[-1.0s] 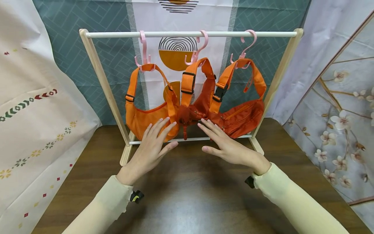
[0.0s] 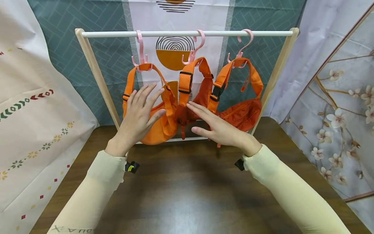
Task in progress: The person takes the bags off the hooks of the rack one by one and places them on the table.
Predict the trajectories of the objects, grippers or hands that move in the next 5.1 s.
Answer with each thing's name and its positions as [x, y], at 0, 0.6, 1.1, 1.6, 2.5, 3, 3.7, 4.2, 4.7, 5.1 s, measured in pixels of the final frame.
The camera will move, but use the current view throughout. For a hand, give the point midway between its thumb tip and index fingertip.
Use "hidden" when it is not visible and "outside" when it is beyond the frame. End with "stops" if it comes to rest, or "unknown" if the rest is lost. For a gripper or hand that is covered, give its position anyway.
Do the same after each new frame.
bright orange crescent shoulder bag: [153, 128] [153, 128] [153, 128] [153, 128] [153, 128] [153, 128] [146, 123] [153, 116] [151, 120] [150, 121]
left hand: [162, 101] [155, 79] [149, 58] unknown
right hand: [188, 117] [178, 103] [170, 91] [162, 86] [152, 73] [151, 71] [152, 74] [150, 62] [146, 58] [144, 59]

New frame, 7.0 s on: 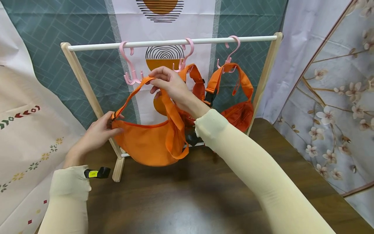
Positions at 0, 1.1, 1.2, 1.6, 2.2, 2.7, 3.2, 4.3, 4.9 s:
bright orange crescent shoulder bag: [149, 143] [120, 142] [118, 141] [111, 144] [105, 146] [107, 151] [106, 160] [110, 171] [110, 182]
left hand: [122, 123] [85, 84] [83, 82] [70, 77] [50, 89] [48, 106] [52, 123] [67, 138] [71, 147]
right hand: [148, 78] [158, 118] [158, 122] [156, 132] [162, 124] [160, 126] [156, 133] [150, 147] [147, 159]

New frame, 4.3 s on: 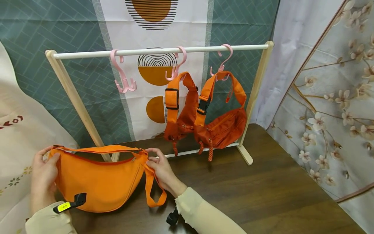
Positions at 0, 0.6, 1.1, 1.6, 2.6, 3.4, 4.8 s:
bright orange crescent shoulder bag: [99, 183] [99, 195] [99, 196] [99, 196] [82, 195] stops
left hand: [53, 150] [57, 158] [57, 164] [53, 162] [73, 127] [113, 125] [151, 129]
right hand: [143, 157] [139, 168] [139, 170] [140, 167] [144, 151] [180, 129] [204, 110]

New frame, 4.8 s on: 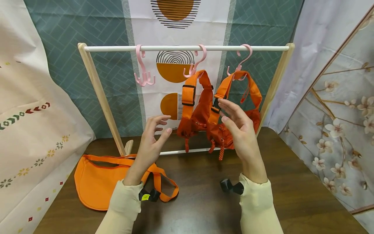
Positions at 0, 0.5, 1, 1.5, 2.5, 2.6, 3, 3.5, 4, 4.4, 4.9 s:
dark orange zippered waist bag: [197, 121] [197, 121] [197, 121] [197, 121] [197, 121] [197, 121] [196, 120] [194, 120] [192, 122] [190, 124] [190, 120]
left hand: [168, 123] [167, 115] [170, 107] [180, 97] [193, 89] [194, 88] [191, 89] [186, 90] [180, 85] [178, 74] [184, 62]
right hand: [221, 108] [224, 92] [222, 66] [212, 54] [196, 51] stops

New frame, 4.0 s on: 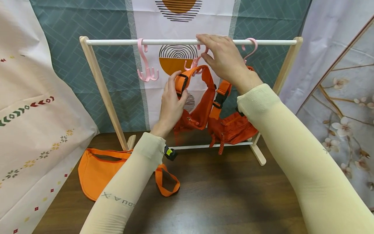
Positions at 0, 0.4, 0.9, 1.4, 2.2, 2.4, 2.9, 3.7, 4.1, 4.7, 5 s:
dark orange zippered waist bag: [194, 118] [191, 121] [191, 116] [190, 120] [181, 130] [181, 131] [181, 135] [182, 138] [187, 139] [197, 139] [202, 138]
left hand: [182, 80] [181, 69] [186, 57] [182, 58] [180, 76] [180, 78] [182, 83] [182, 87] [180, 87] [167, 98] [170, 112]
right hand: [197, 44] [197, 44] [196, 45] [196, 44] [201, 42] [202, 49] [194, 87] [199, 105] [205, 112] [217, 89] [210, 78]

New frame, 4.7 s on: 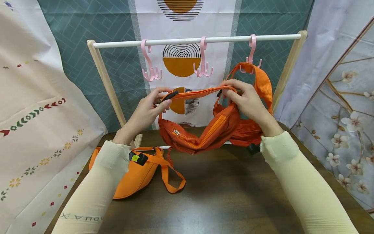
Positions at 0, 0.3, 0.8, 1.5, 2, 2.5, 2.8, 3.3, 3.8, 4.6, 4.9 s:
dark orange zippered waist bag: [200, 136] [205, 136] [210, 134] [200, 136] [200, 137] [202, 135] [202, 136] [203, 138] [202, 139] [202, 142] [201, 145]
left hand: [170, 97] [174, 110] [173, 121] [158, 111] [158, 110] [159, 115] [159, 118] [161, 122] [162, 123] [164, 127] [164, 129]
right hand: [219, 87] [212, 76] [219, 74] [228, 114] [227, 125] [235, 116] [239, 115] [239, 118] [237, 120] [235, 124] [233, 127]

